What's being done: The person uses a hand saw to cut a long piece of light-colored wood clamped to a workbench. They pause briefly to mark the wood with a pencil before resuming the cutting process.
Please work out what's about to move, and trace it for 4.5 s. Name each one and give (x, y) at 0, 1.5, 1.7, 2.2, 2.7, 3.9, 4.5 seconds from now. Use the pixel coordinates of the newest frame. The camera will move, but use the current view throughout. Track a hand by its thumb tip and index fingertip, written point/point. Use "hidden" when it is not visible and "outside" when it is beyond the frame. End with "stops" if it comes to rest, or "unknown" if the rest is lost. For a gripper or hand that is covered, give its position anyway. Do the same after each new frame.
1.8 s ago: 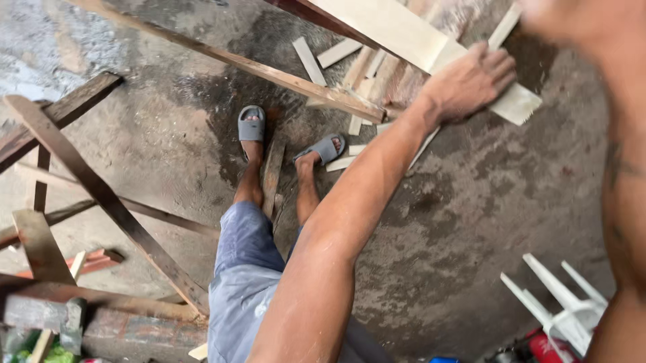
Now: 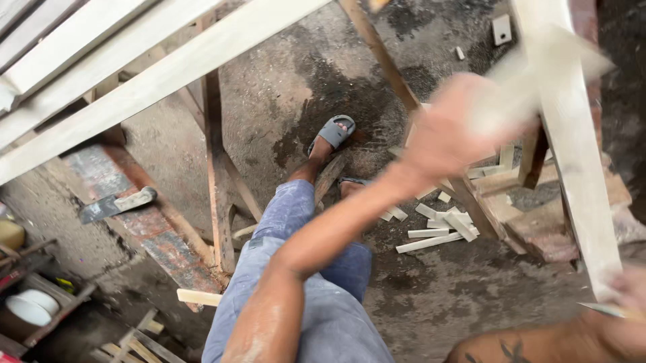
long pale wooden plank: (565, 126) (565, 126) (565, 126) (565, 126) (532, 166) (539, 182) (523, 167)
hand saw with orange handle: hidden outside outside (548, 41) outside (556, 287) (530, 273)
short pale wooden slat: (535, 81) outside stops
pencil: (612, 311) outside stops
left hand: (516, 141)/(520, 107) (195, 4)/(179, 4) (174, 15)/(155, 11) (417, 162)/(425, 123) (583, 196)/(575, 182) (586, 211)/(619, 185) (593, 217)/(583, 186)
right hand: (630, 255)/(607, 245) outside outside (448, 255)/(465, 252) outside (463, 346)/(459, 327) (452, 330)/(444, 307)

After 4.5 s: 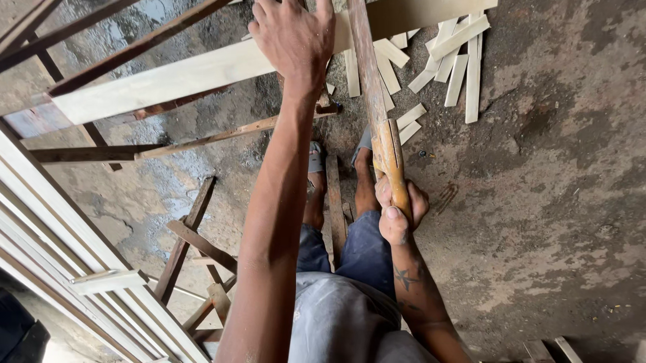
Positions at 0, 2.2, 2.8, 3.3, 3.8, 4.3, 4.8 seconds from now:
long pale wooden plank: (278, 52) (261, 54) (263, 53) (269, 49) stops
hand saw with orange handle: (371, 81) (381, 83) (368, 87) (348, 89) (347, 92) (346, 90) (352, 93)
left hand: outside (325, 13)/(316, 21) (329, 13)/(321, 23) (317, 2)/(308, 14) (318, 1)/(309, 9) (319, 1)/(308, 16) outside/(309, 20)
right hand: (391, 209)/(385, 193) (396, 207)/(404, 196) (386, 201)/(388, 195) (363, 199)/(374, 191) (361, 201)/(368, 201) (363, 201)/(370, 202) (368, 205)/(374, 206)

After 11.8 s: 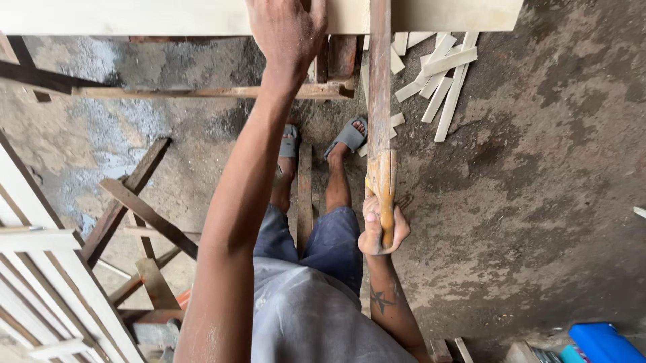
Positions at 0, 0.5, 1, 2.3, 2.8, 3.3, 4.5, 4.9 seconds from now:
hand saw with orange handle: (380, 91) (381, 92) (379, 119) (380, 114) (380, 91) (379, 97) (380, 78) (382, 104)
right hand: (375, 214)/(373, 211) (372, 214)/(379, 202) (372, 239)/(382, 227) (377, 221)/(386, 216) (369, 213)/(374, 205) (375, 224)/(386, 218) (366, 204)/(383, 197) (372, 222)/(381, 215)

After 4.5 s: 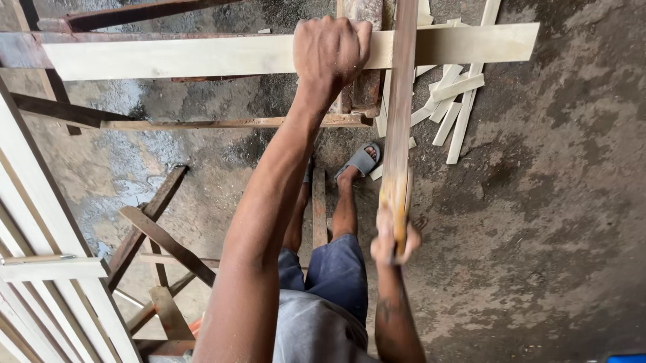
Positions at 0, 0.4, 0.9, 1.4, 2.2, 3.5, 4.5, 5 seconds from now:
hand saw with orange handle: (400, 106) (402, 131) (415, 113) (413, 110) (397, 144) (402, 87) (399, 120) (398, 118)
right hand: (389, 229)/(406, 221) (396, 247)/(405, 239) (404, 240)/(416, 234) (400, 240)/(416, 231) (389, 254)/(402, 247) (389, 215)/(403, 212) (390, 239)/(400, 232) (391, 237)/(402, 232)

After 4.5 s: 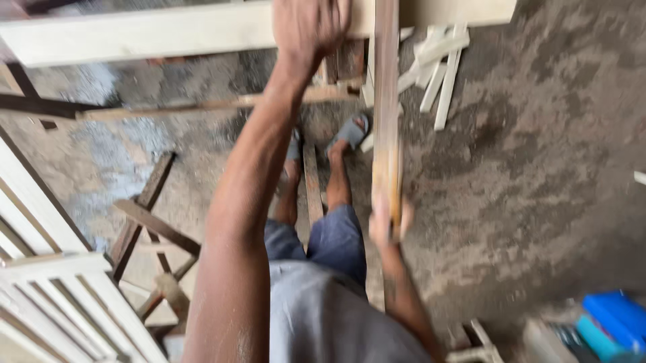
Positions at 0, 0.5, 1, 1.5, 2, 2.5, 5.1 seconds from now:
long pale wooden plank: (257, 26) (257, 24) (259, 25) (250, 22) (271, 28) (259, 20) (249, 28)
hand saw with orange handle: (386, 86) (385, 84) (385, 88) (393, 90) (387, 102) (379, 109) (384, 118)
left hand: outside/(328, 13) outside/(328, 13) outside/(324, 16) outside/(324, 11) (342, 13)/outside (335, 10)/outside (341, 16)/outside
right hand: (384, 205)/(394, 198) (385, 204)/(396, 197) (384, 210)/(391, 201) (394, 206)/(394, 199) (391, 223)/(394, 216) (384, 245)/(395, 232) (388, 240)/(387, 228)

